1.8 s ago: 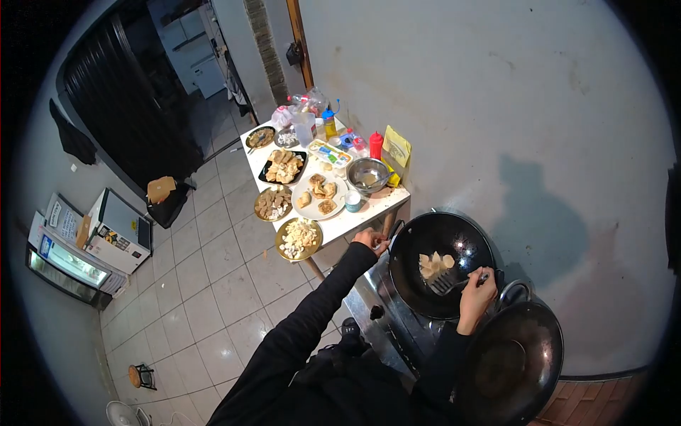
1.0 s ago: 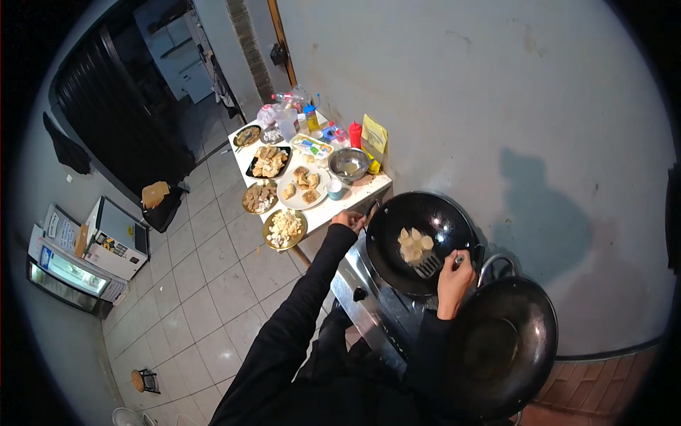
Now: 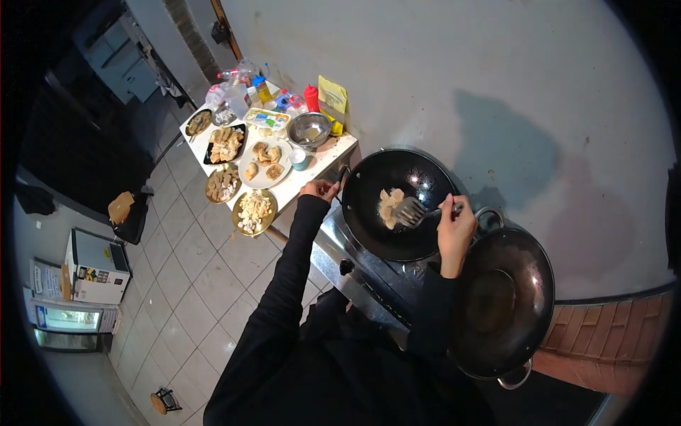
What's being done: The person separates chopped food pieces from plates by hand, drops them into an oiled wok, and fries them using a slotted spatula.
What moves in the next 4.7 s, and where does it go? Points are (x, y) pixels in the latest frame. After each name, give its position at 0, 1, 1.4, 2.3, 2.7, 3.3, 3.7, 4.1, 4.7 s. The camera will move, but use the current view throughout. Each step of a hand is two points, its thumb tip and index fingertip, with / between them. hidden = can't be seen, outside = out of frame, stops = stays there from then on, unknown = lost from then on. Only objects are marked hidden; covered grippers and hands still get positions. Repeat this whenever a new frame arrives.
slotted spatula: (425, 213) (435, 214) (436, 214) (440, 213) (434, 215) (435, 218) (426, 204) (424, 203) (426, 214)
right hand: (448, 195)/(448, 201) (452, 206)/(453, 211) (455, 213)/(455, 215) (448, 219)/(450, 219) (448, 221)/(449, 222) (446, 220)/(449, 221) (430, 206)/(434, 205) (428, 206)/(431, 204) (441, 209)/(442, 211)

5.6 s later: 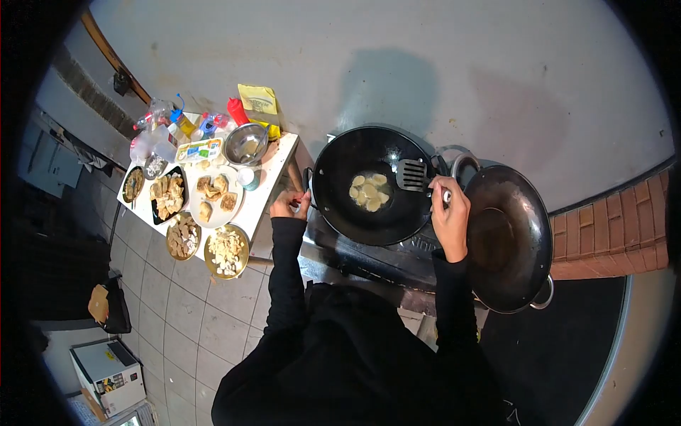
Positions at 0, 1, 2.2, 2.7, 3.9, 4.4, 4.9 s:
slotted spatula: (422, 182) (395, 192) (405, 188) (394, 187) (413, 182) (400, 175) (402, 182)
bunch of pale food slices: (369, 192) (361, 187) (360, 187) (358, 185) (367, 188) (352, 186) (353, 186)
right hand: (438, 182)/(439, 183) (406, 175)/(409, 178) (415, 161)/(420, 167) (406, 162)/(410, 169) (424, 153)/(428, 158) (413, 157)/(417, 161) (411, 152)/(415, 160)

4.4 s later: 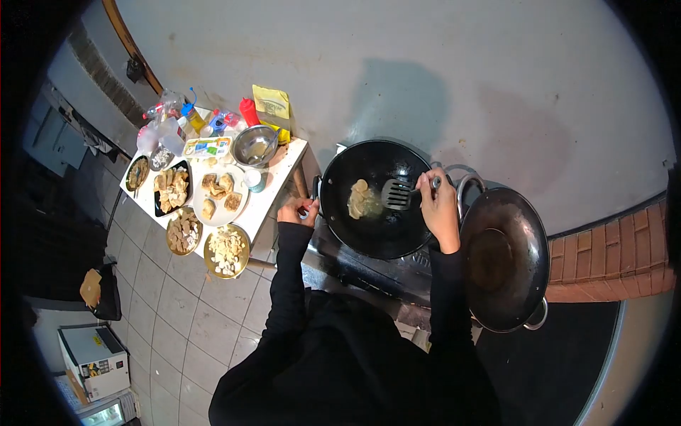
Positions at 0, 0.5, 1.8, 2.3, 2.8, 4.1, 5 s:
slotted spatula: (409, 192) (410, 198) (413, 204) (401, 203) (411, 204) (412, 195) (404, 200)

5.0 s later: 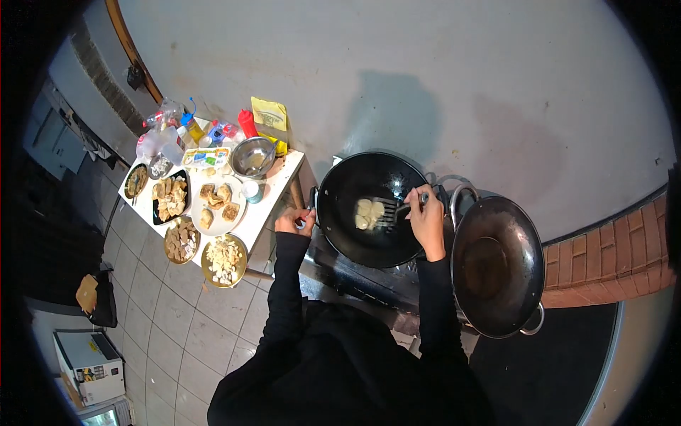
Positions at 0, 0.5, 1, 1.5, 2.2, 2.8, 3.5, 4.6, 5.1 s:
slotted spatula: (398, 210) (395, 211) (408, 214) (410, 205) (388, 193) (399, 190) (416, 209) (406, 211) (411, 205)
bunch of pale food slices: (368, 214) (366, 212) (371, 212) (375, 201) (358, 181) (368, 178) (371, 196) (367, 198) (362, 192)
right hand: (413, 190)/(415, 196) (411, 186)/(413, 193) (418, 193)/(421, 197) (416, 186)/(421, 191) (410, 181)/(408, 188) (421, 182)/(420, 189) (428, 196)/(431, 202) (419, 193)/(422, 199) (426, 188)/(428, 196)

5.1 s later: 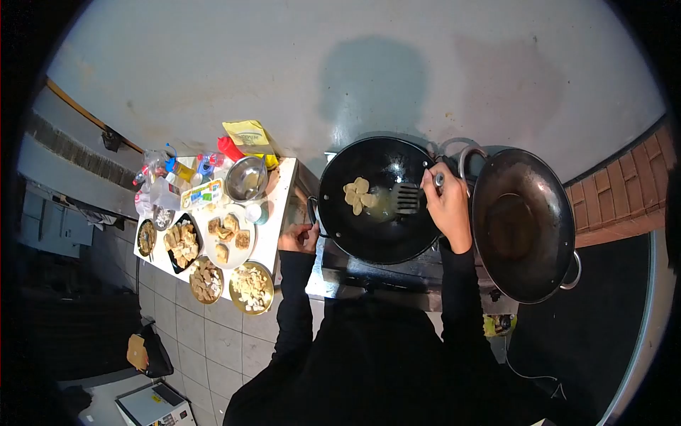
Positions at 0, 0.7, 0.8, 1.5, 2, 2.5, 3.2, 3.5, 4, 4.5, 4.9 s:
slotted spatula: (415, 194) (406, 203) (391, 194) (400, 200) (415, 199) (418, 193) (413, 198) (406, 199) (410, 200) (426, 195) (401, 198)
bunch of pale food slices: (359, 195) (361, 195) (359, 193) (377, 202) (379, 204) (379, 203) (370, 207) (381, 206) (379, 208) (383, 208) (368, 213)
right hand: (426, 171)/(431, 179) (411, 177)/(417, 181) (405, 171)/(410, 177) (416, 178)/(417, 182) (423, 182)/(427, 185) (429, 186)/(432, 187) (422, 185)/(428, 188) (415, 183)/(420, 186) (418, 183)/(422, 187) (438, 183)/(438, 186) (419, 185)/(420, 189)

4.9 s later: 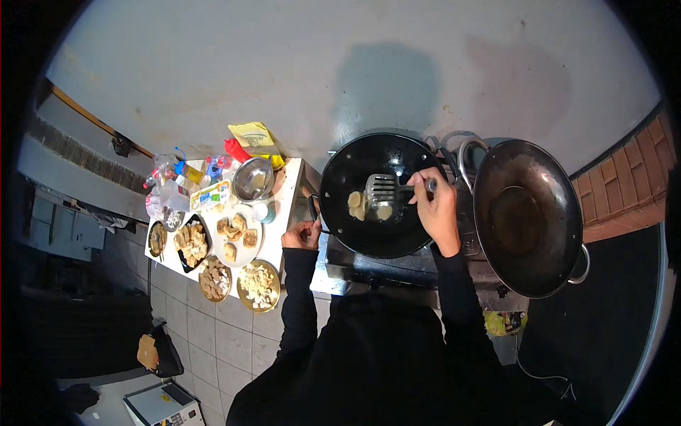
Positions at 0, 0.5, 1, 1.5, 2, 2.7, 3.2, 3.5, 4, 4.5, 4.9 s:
slotted spatula: (397, 190) (406, 190) (417, 186) (390, 192) (422, 180) (419, 185) (417, 187) (404, 192) (401, 193) (429, 197) (413, 198)
bunch of pale food slices: (365, 206) (383, 202) (381, 205) (360, 209) (386, 200) (385, 202) (374, 206) stops
right hand: (414, 177)/(416, 180) (416, 182)/(419, 184) (428, 176)/(430, 178) (414, 183)/(413, 185) (430, 178)/(432, 177) (427, 183)/(429, 180) (427, 182)/(429, 181) (417, 181)/(419, 181) (413, 185)/(415, 184) (441, 177)/(445, 182) (419, 169)/(425, 173)

